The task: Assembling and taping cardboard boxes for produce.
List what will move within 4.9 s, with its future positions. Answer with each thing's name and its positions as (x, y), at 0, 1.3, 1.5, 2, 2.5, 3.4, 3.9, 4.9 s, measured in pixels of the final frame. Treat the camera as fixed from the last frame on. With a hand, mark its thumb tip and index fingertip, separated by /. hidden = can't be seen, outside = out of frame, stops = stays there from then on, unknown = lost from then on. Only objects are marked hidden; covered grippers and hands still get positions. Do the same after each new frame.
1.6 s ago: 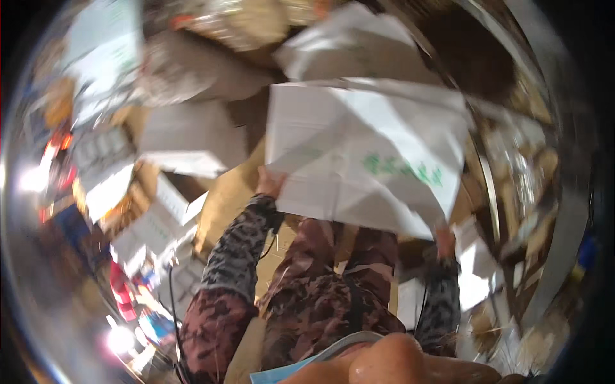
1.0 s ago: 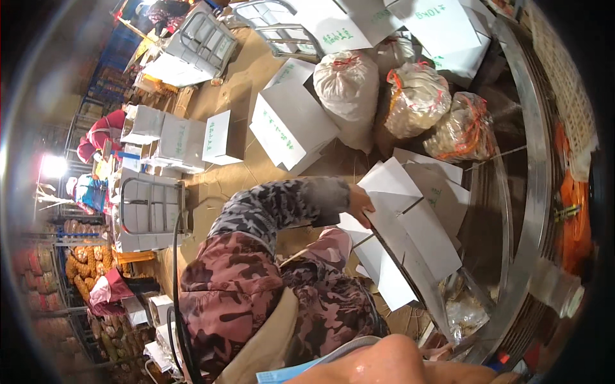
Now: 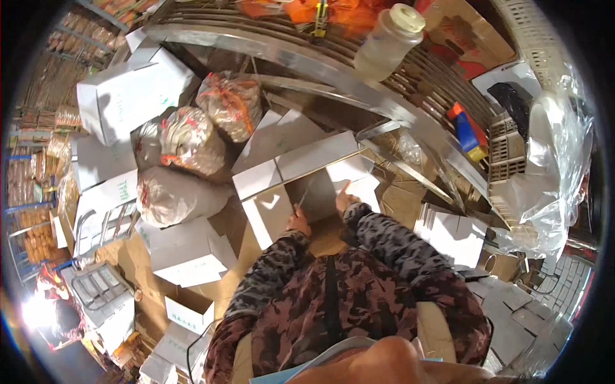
white cardboard box with green print: (309, 200) (322, 197) (332, 192) (320, 189) (308, 202) (304, 207) (303, 208) (294, 210)
blue and orange tape dispenser: (467, 132) (473, 133) (481, 138) (317, 203) (308, 215) (320, 213) (331, 212) (305, 221)
left hand: (306, 219)/(290, 202) (321, 216)/(303, 195) (330, 210)/(314, 190) (332, 212)/(301, 191) (327, 213)/(305, 199) (326, 217)/(313, 207) (328, 223)/(314, 211) (333, 231)/(326, 212)
right hand: (354, 204)/(349, 193) (470, 128)/(483, 117) (481, 131)/(488, 122) (338, 190)/(335, 188) (341, 204)/(327, 178) (355, 205)/(345, 181) (368, 216)/(359, 196) (353, 219)/(351, 200)

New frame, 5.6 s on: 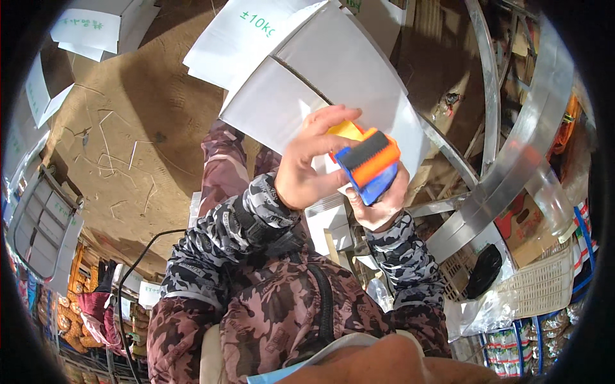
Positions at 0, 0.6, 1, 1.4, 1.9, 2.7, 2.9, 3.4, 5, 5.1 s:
white cardboard box with green print: (322, 91) (334, 88) (334, 88) (334, 88) (348, 101) (320, 97) (324, 98) (331, 104) (276, 89) (285, 90)
blue and orange tape dispenser: (365, 161) (354, 163) (366, 159) (377, 169) (360, 168) (337, 124) (338, 122) (333, 121) (377, 166) (374, 169)
left hand: (351, 178)/(363, 151) (334, 129)/(344, 130) (339, 141)/(347, 142) (358, 135)/(370, 140) (310, 71)/(312, 61) (242, 28)/(252, 29) (253, 36)/(260, 37) (265, 71)/(256, 34) (205, 21)/(189, 36) (218, 44)/(213, 41)
right hand: (346, 187)/(385, 151) (348, 189)/(376, 150) (364, 159)/(373, 143) (377, 182)/(375, 144) (356, 186)/(385, 158) (361, 163)/(354, 108) (364, 161)/(353, 105) (359, 159)/(344, 105) (372, 179)/(372, 162) (372, 182)/(374, 162)

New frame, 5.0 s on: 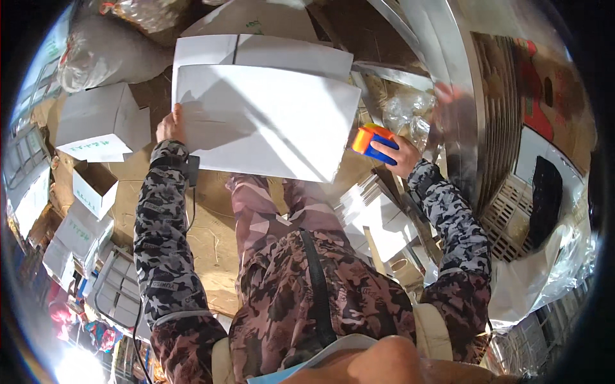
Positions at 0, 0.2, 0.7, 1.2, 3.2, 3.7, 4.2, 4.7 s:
white cardboard box with green print: (264, 122) (270, 120) (295, 116) (73, 116) hidden (45, 100) stops
white cardboard box with green print: (264, 52) (264, 52) (264, 52) (264, 52) (277, 101) (316, 131) (308, 145) (275, 121)
blue and orange tape dispenser: (377, 144) (381, 148) (282, 140) (143, 147) (529, 153) (529, 168) stops
left hand: (175, 104)/(175, 118) (193, 115)/(191, 113) (216, 96)/(219, 108) unknown
right hand: (387, 160)/(373, 143) (391, 162)/(381, 141) (363, 146)/(361, 128) (157, 161)/(151, 129) (508, 160)/(531, 142) (420, 142)/(411, 141) (402, 167)/(413, 158) (383, 169)/(386, 135)

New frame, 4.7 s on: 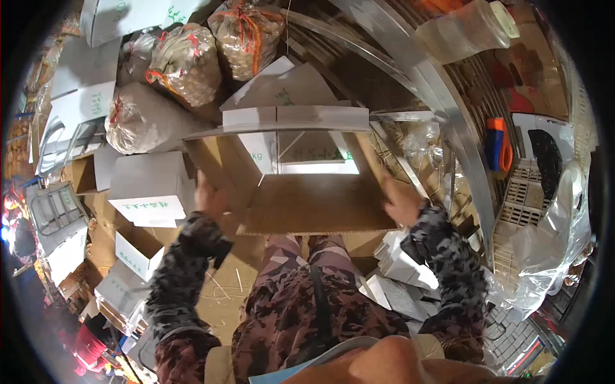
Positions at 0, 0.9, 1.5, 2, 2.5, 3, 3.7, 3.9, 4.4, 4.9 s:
white cardboard box with green print: (298, 182) (330, 149) (333, 151) (319, 170) (287, 174) (270, 177) (277, 178) stops
blue and orange tape dispenser: (498, 145) (498, 145) (498, 145) (502, 147) (365, 155) (303, 173) (301, 183) (291, 187) (291, 185) (281, 182)
left hand: (228, 188)/(210, 164) (328, 177)/(333, 147) (322, 181)/(321, 148) (310, 184)/(301, 155) (305, 187)/(296, 157) (274, 192)/(264, 161) (279, 193)/(267, 168) (273, 192)/(276, 181) (272, 191)/(274, 184) (276, 191)/(271, 175)
right hand: (381, 197)/(376, 170) (325, 172)/(329, 182) (372, 182)/(378, 177) (496, 154)/(509, 141) (388, 161)/(392, 152) (327, 160)/(320, 165) (321, 197)/(315, 169) (319, 200)/(316, 169) (315, 195)/(320, 166) (306, 197)/(302, 156)

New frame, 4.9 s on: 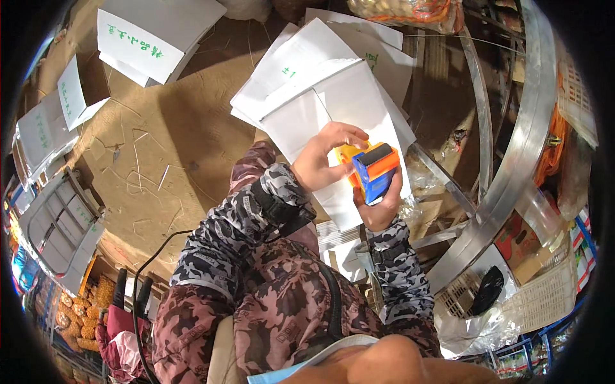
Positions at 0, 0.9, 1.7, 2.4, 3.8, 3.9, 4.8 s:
white cardboard box with green print: (336, 134) (336, 135) (347, 135) (341, 137) (292, 110) (287, 109) (319, 132)
blue and orange tape dispenser: (371, 169) (358, 156) (359, 169) (352, 153) (367, 217) (364, 214) hidden
left hand: (354, 169)/(363, 149) (338, 133)/(343, 129) (297, 72)/(299, 72) (294, 67)/(293, 67) (267, 44)/(252, 45) (265, 43)/(248, 44) (315, 80)/(298, 76)
right hand: (358, 188)/(397, 157) (349, 181)/(385, 149) (365, 199)/(375, 162) (360, 184)/(364, 138) (368, 235)/(371, 219) (366, 233)/(369, 218) (357, 207)/(360, 195)

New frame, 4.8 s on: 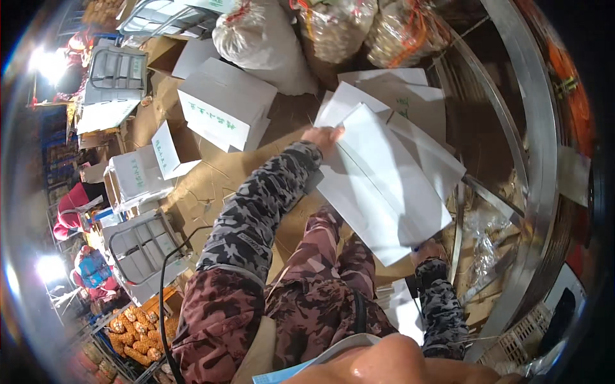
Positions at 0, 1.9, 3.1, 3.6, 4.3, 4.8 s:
white cardboard box with green print: (377, 184) (172, 70) stops
white cardboard box with green print: (408, 139) (367, 160) (398, 224) (395, 179) (405, 183) (410, 189)
left hand: (345, 134)/(336, 134) (295, 160)/(276, 145) (317, 203)/(328, 188) (347, 162)/(357, 127) (361, 199)/(356, 190) (430, 192)/(440, 150)
right hand: (417, 250)/(419, 237) (444, 257)/(457, 251) (447, 267)/(447, 263) (445, 237)/(467, 211) (420, 218)/(411, 221) (407, 207)/(400, 213)

